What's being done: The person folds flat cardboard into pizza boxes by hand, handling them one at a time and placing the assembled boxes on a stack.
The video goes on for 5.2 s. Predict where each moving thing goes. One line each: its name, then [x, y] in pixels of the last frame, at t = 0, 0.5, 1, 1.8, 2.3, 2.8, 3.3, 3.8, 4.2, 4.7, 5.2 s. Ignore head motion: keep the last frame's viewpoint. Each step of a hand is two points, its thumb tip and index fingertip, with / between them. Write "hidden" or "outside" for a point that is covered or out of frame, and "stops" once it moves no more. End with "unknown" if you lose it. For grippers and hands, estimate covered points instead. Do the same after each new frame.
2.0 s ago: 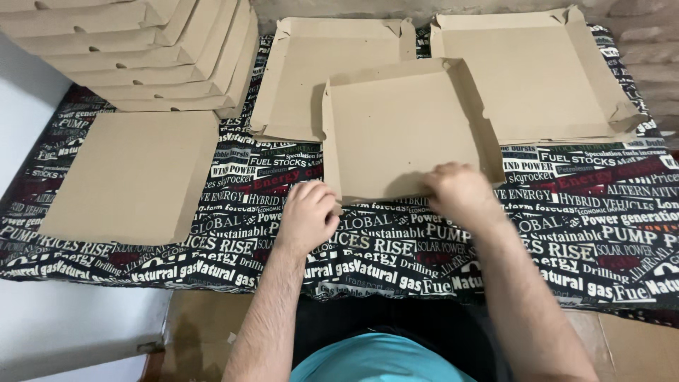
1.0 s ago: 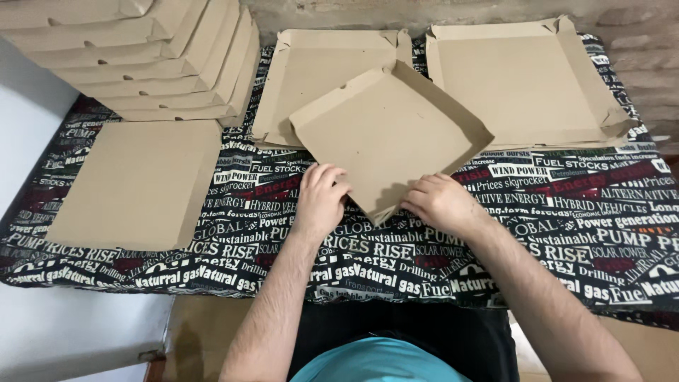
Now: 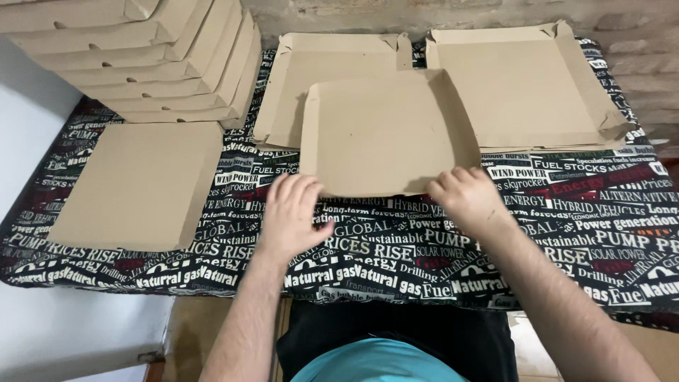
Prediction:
brown cardboard pizza box lid: [386, 136] [385, 148] [393, 150] [397, 149] [399, 147] [392, 141] [386, 148] [384, 149] [384, 149] [387, 158] [397, 147]
left hand: [335, 218]/[323, 187] [353, 209]/[357, 207] [376, 241]/[373, 234] [367, 239]/[364, 238] [366, 241]/[363, 241] [332, 222]/[317, 189] [353, 210]/[359, 207] [385, 246]/[378, 234] [377, 242]/[376, 241] [354, 240]/[347, 246] [322, 204]/[300, 189]
right hand: [434, 192]/[433, 190] [417, 237]/[417, 210] [394, 222]/[404, 219] [391, 225]/[404, 223] [390, 227]/[395, 222] [441, 195]/[440, 195] [405, 255]/[404, 223] [391, 223]/[402, 222] [392, 225]/[401, 222] [426, 200]/[431, 198] [441, 157]/[435, 153]

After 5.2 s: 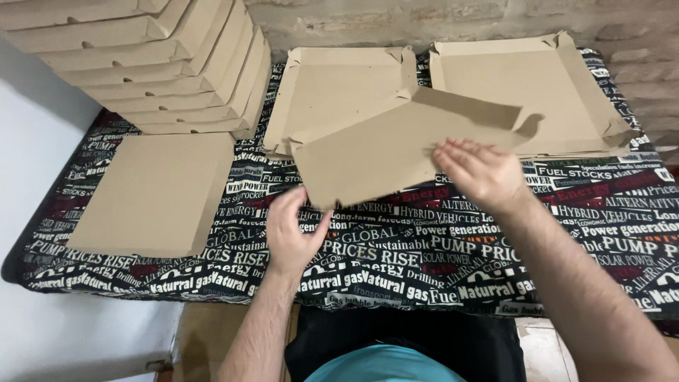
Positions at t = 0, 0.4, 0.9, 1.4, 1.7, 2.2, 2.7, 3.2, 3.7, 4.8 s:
brown cardboard pizza box lid: [398, 149] [540, 68] [538, 89] [523, 96] [516, 96] [501, 102] stops
brown cardboard pizza box lid: [156, 192] [156, 192] [156, 192] [156, 192] [156, 192] [156, 192] [154, 186] [161, 190] [179, 212] [378, 213]
left hand: [329, 209]/[307, 194] [336, 212]/[328, 201] [335, 214]/[330, 208] [334, 214]/[332, 212] [337, 215]/[334, 213] [203, 235]/[188, 227] [115, 230]/[93, 223] [124, 231]/[72, 233] [129, 288]/[76, 296] [312, 236]/[296, 217]
right hand: [444, 163]/[438, 158] [606, 44]/[584, 53] [562, 129]/[547, 136] [560, 160]/[526, 138] [555, 157]/[547, 160] [470, 220]/[468, 213] [241, 293]/[230, 255] [192, 244]/[213, 221] [289, 272]/[280, 238] [452, 252]/[458, 231]

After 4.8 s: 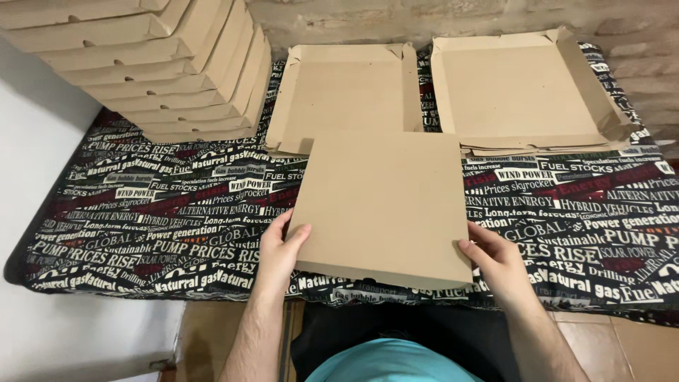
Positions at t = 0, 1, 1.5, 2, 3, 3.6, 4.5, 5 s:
brown cardboard pizza box lid: [382, 205] [635, 117] [607, 160] stops
brown cardboard pizza box base: hidden [393, 218] [384, 220] [372, 149] [402, 147] [402, 143] [391, 145] [376, 152]
left hand: [317, 228]/[300, 210] [416, 304]/[396, 285] [386, 292]/[392, 305] [351, 250]/[352, 260] [363, 229]/[363, 224] [356, 230]/[353, 229] [323, 224]/[321, 219] [381, 211]/[379, 214]
right hand: [455, 242]/[461, 222] [621, 201]/[599, 192] [459, 228]/[456, 230] [461, 201]/[465, 212] [378, 220]/[381, 218] [375, 220]/[379, 219] [444, 196]/[445, 198] [390, 226]/[390, 224]

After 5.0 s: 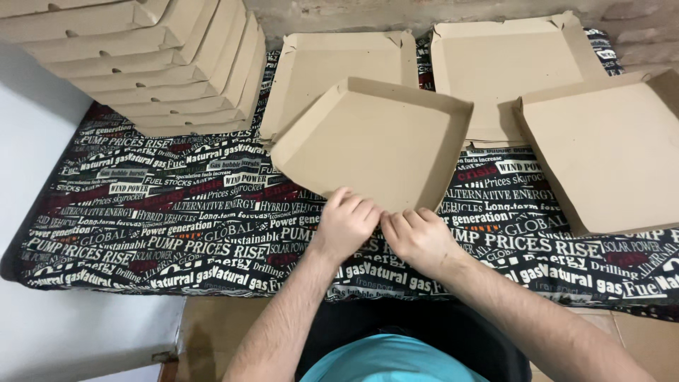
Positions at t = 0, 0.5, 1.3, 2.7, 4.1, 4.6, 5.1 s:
brown cardboard pizza box base: [373, 146] [354, 154] [354, 148] [417, 132] [405, 144] [426, 115] [410, 135]
left hand: [379, 207]/[376, 211] [328, 213]/[334, 207] [380, 236]/[375, 236] [368, 240]/[347, 189] [362, 229]/[366, 233] [348, 214]/[328, 191] [393, 228]/[392, 203]
right hand: [388, 223]/[388, 221] [384, 231]/[388, 224] [383, 221]/[384, 217] [406, 214]/[395, 191] [470, 190]/[471, 187] [453, 180]/[454, 182] [414, 212]/[416, 197]

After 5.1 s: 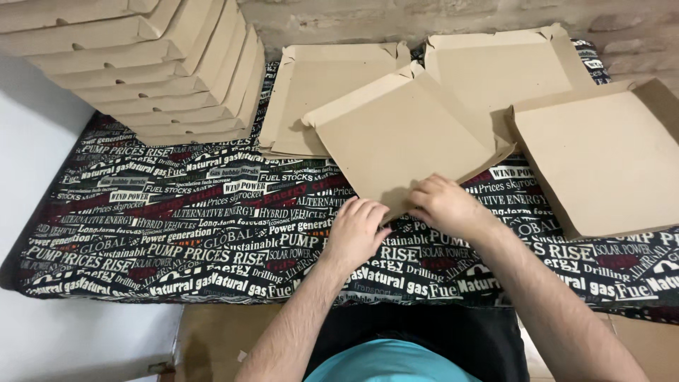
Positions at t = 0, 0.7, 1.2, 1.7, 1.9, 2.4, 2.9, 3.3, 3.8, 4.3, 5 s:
brown cardboard pizza box lid: [606, 157] [606, 157] [606, 157] [606, 157] [606, 157] [606, 157] [606, 157] [606, 157] [606, 157] [606, 157] [570, 143]
brown cardboard pizza box base: [404, 141] [406, 139] [407, 141] [404, 141] [402, 145] [397, 125] [330, 64] [312, 95] [327, 81] stops
left hand: [389, 232]/[388, 208] [380, 224]/[379, 224] [374, 233]/[370, 230] [373, 234]/[372, 230] [365, 237]/[360, 238] [344, 222]/[330, 216] [353, 224]/[351, 225] [359, 232]/[353, 236] [358, 232]/[348, 239] stops
right hand: [409, 216]/[411, 202] [390, 215]/[394, 211] [390, 222]/[396, 221] [386, 221]/[389, 218] [398, 231]/[402, 213] [414, 143]/[407, 137] [338, 77]/[336, 69] [323, 150]/[316, 138] [324, 163]/[327, 142] [529, 237]/[565, 180] [558, 206]/[543, 186]

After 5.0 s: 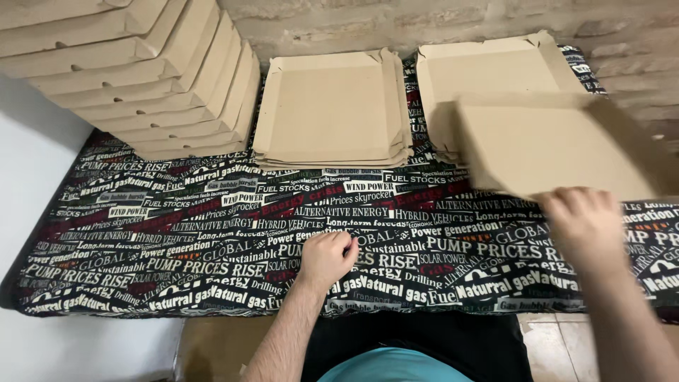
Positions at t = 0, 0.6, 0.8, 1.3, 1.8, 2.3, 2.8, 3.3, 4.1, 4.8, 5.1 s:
brown cardboard pizza box lid: [562, 149] [387, 171] [384, 173] [386, 169] [386, 169] [384, 167] [355, 171] [347, 174] [404, 166] [393, 167] [398, 148]
left hand: [354, 238]/[346, 253] [352, 233]/[355, 220] [336, 226]/[341, 223] [400, 261]/[396, 258] [388, 270]/[384, 270] [350, 259]/[344, 260] [358, 234]/[366, 228] [334, 242]/[336, 240] [378, 256]/[376, 252] [339, 253]/[333, 255] [335, 241]/[312, 218]
right hand: [555, 209]/[539, 190] [429, 217]/[424, 217] [463, 212]/[450, 207] [407, 245]/[416, 235] [405, 244]/[408, 240] [451, 186]/[456, 189] [371, 239]/[376, 239] [411, 209]/[415, 210] [388, 248]/[397, 246] [465, 209]/[466, 207] [490, 185]/[485, 199]

